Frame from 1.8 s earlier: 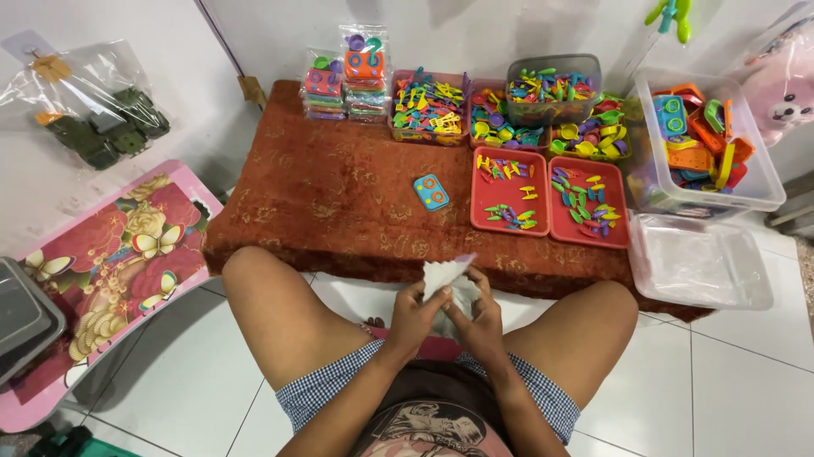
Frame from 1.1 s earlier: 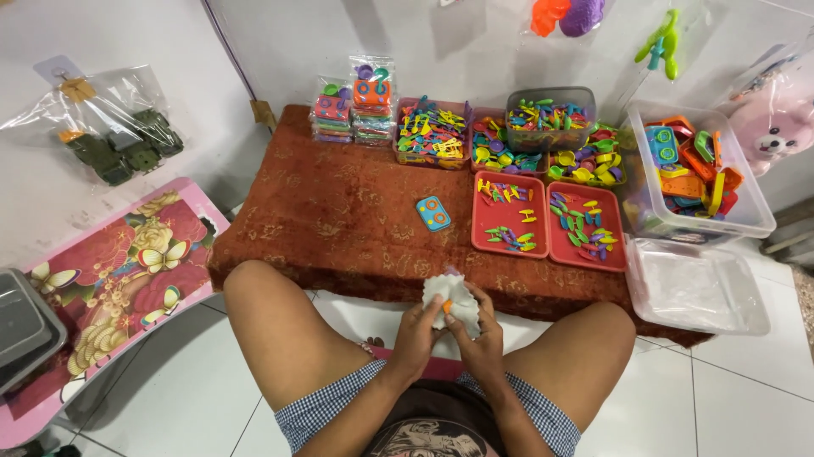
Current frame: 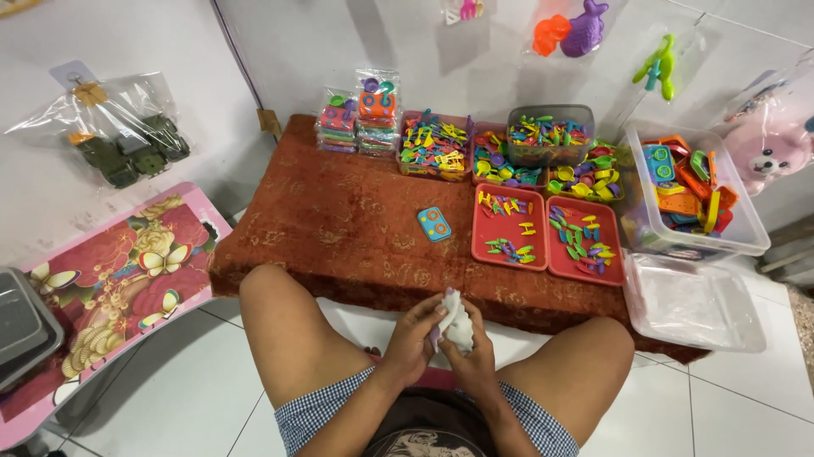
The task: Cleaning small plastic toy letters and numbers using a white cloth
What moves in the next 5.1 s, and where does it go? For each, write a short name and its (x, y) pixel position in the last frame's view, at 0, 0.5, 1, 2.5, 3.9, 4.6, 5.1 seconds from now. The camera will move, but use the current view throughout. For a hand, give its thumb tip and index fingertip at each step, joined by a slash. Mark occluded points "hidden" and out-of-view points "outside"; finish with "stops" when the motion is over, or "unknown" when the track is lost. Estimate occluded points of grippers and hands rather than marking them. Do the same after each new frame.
white and lilac cloth: (454, 322) (454, 318) (454, 319) (439, 309) (449, 314) (447, 316) (454, 317)
left hand: (440, 312)/(450, 296) (436, 308)/(453, 302) (440, 311)/(457, 303) (429, 300)/(434, 300) (435, 310)/(438, 307) (436, 307)/(440, 315) (445, 319)/(451, 314)
right hand: (439, 341)/(446, 312) (442, 336)/(443, 309) (440, 338)/(446, 310) (439, 341)/(444, 316) (456, 332)/(459, 312) (440, 333)/(452, 325) (451, 327)/(463, 321)

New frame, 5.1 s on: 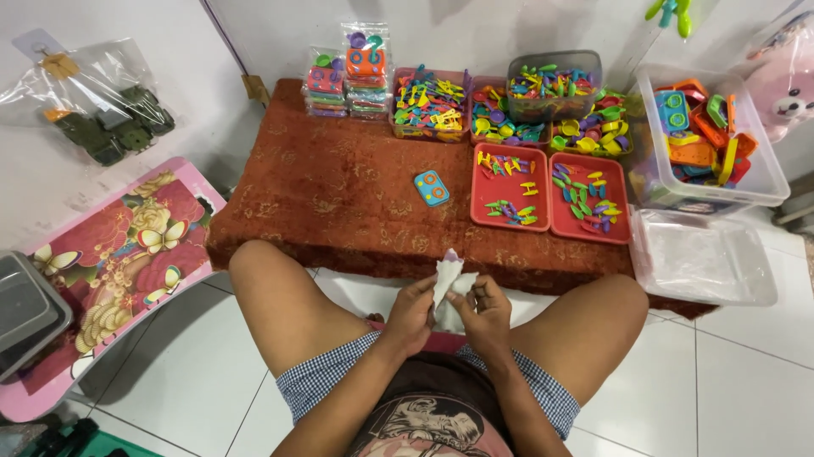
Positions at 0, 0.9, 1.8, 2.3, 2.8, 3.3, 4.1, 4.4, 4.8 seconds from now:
white and lilac cloth: (450, 286) (443, 288) (436, 288) (438, 292) (440, 287) (438, 284) (412, 247) (395, 233) (394, 226)
small orange toy pot: hidden hidden (438, 293) hidden hidden hidden (430, 257) (435, 224) (440, 213)
left hand: (441, 288)/(448, 282) (437, 288)/(445, 281) (433, 286)/(437, 293) (430, 283)/(447, 293) (434, 287)/(449, 287) (431, 292)/(447, 282) (406, 242)/(420, 265) (370, 221)/(386, 217) (385, 215)/(387, 215)
right hand: (448, 295)/(460, 289) (441, 295)/(455, 296) (438, 298)/(445, 292) (436, 304)/(446, 290) (440, 305)/(450, 286) (443, 310)/(446, 285) (425, 265)/(425, 249) (432, 228)/(443, 218) (434, 194)/(443, 187)

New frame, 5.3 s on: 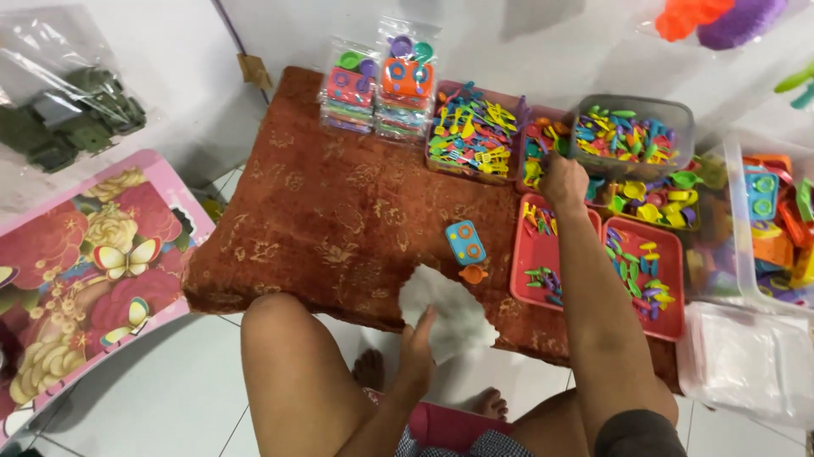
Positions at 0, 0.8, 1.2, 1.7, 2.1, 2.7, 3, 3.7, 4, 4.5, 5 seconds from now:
white and lilac cloth: (446, 314) (452, 342) (489, 384) (488, 397) (492, 423) (494, 417) (501, 417) (502, 400) (496, 397) (491, 402) (494, 406)
small purple toy pan: hidden (459, 366) (501, 437) hidden hidden hidden hidden hidden hidden hidden hidden
left hand: (433, 335)/(433, 308) (445, 333)/(440, 341) (476, 399)/(483, 415) (492, 430)/(495, 436) (476, 438)/(498, 408) (479, 423)/(492, 407) (489, 425)/(495, 409) (484, 419)/(485, 386) (477, 409)/(487, 395) (470, 409)/(477, 387) (481, 411)/(484, 400)
right hand: (549, 176)/(546, 167) (477, 374)/(488, 353) (506, 403)/(505, 375) (496, 407)/(495, 382) (504, 414)/(504, 402) (504, 410)/(507, 394) (507, 413)/(508, 389) (512, 401)/(515, 376) (493, 415)/(499, 397) (495, 414)/(496, 393) (503, 409)/(502, 400)

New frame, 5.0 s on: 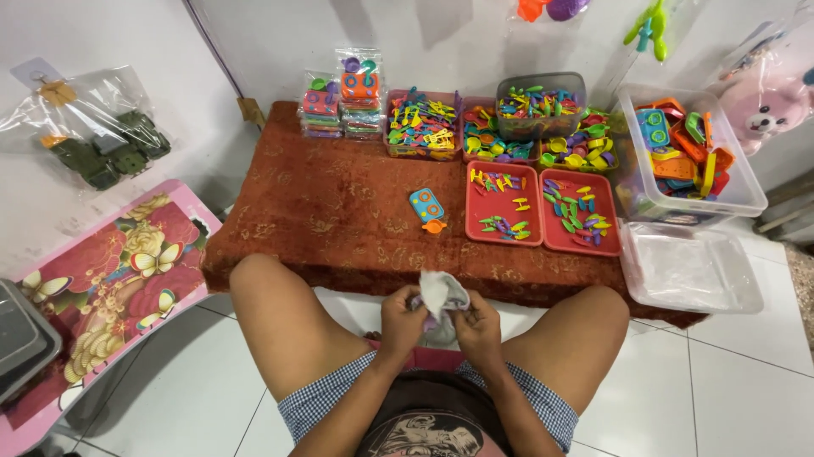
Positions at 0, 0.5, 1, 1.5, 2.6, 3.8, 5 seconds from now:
white and lilac cloth: (441, 302) (445, 308) (440, 303) (437, 297) (389, 259) (403, 264) (411, 281)
left hand: (431, 306)/(432, 298) (434, 317)/(442, 303) (425, 311)/(431, 297) (420, 301)/(426, 301) (337, 252)/(370, 262) (384, 261)/(400, 254) (407, 270)/(405, 267)
right hand: (451, 307)/(447, 297) (456, 302)/(455, 296) (447, 315)/(445, 298) (441, 311)/(443, 300) (443, 222)/(440, 215) (438, 127)/(436, 117) (441, 279)/(440, 269)

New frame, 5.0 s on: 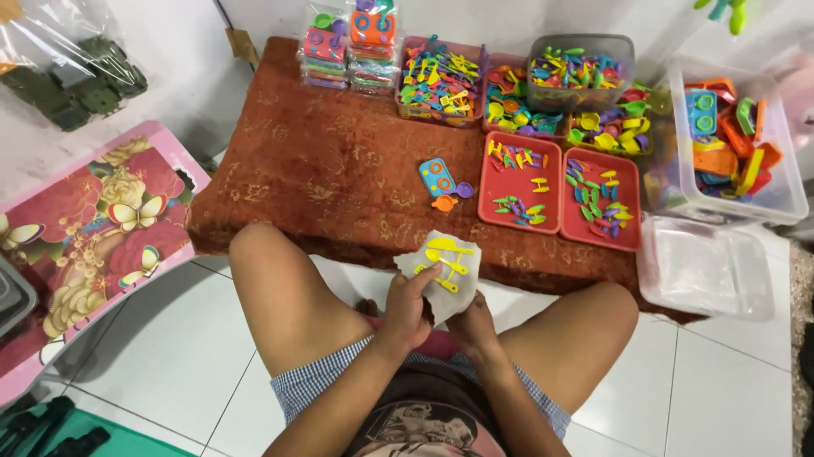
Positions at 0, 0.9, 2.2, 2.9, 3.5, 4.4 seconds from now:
white and lilac cloth: (441, 274) (462, 303) (461, 288) (459, 297) (452, 286) (461, 278)
yellow toy cutlery set: (444, 263) (458, 296) (463, 293) (459, 293) (455, 288) (462, 288)
left hand: (440, 265)/(436, 258) (431, 267)/(451, 266) (457, 293)/(455, 280) (452, 297)/(453, 285) (462, 302)/(452, 274) (458, 291)/(455, 281)
right hand: (474, 273)/(474, 261) (484, 287)/(481, 284) (464, 292)/(469, 286) (463, 293)/(468, 292) (466, 299)/(466, 297) (472, 290)/(480, 282)

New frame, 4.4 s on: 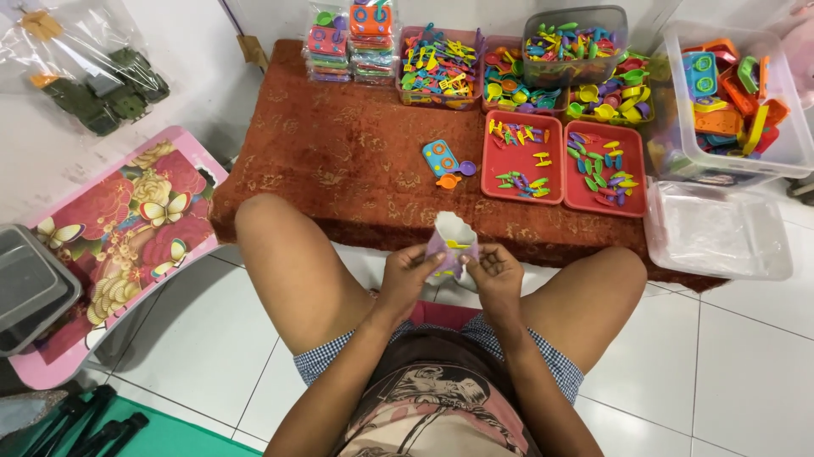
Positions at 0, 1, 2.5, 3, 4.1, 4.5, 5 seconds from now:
white and lilac cloth: (452, 245) (452, 238) (449, 263) (434, 260) (446, 260) (446, 268) (443, 270)
yellow toy cutlery set: (453, 254) (453, 240) (452, 260) (431, 247) (450, 264) (446, 287) (442, 289)
left hand: (448, 254)/(445, 247) (444, 253)/(445, 249) (449, 262)/(442, 260) (430, 244)/(432, 249) (443, 258)/(441, 250) (445, 262)/(443, 265) (445, 266)/(442, 262)
right hand: (464, 256)/(471, 249) (466, 254)/(465, 253) (479, 248)/(467, 261) (463, 267)/(464, 275) (463, 264)/(461, 266) (455, 269)/(462, 256) (453, 271)/(457, 260)

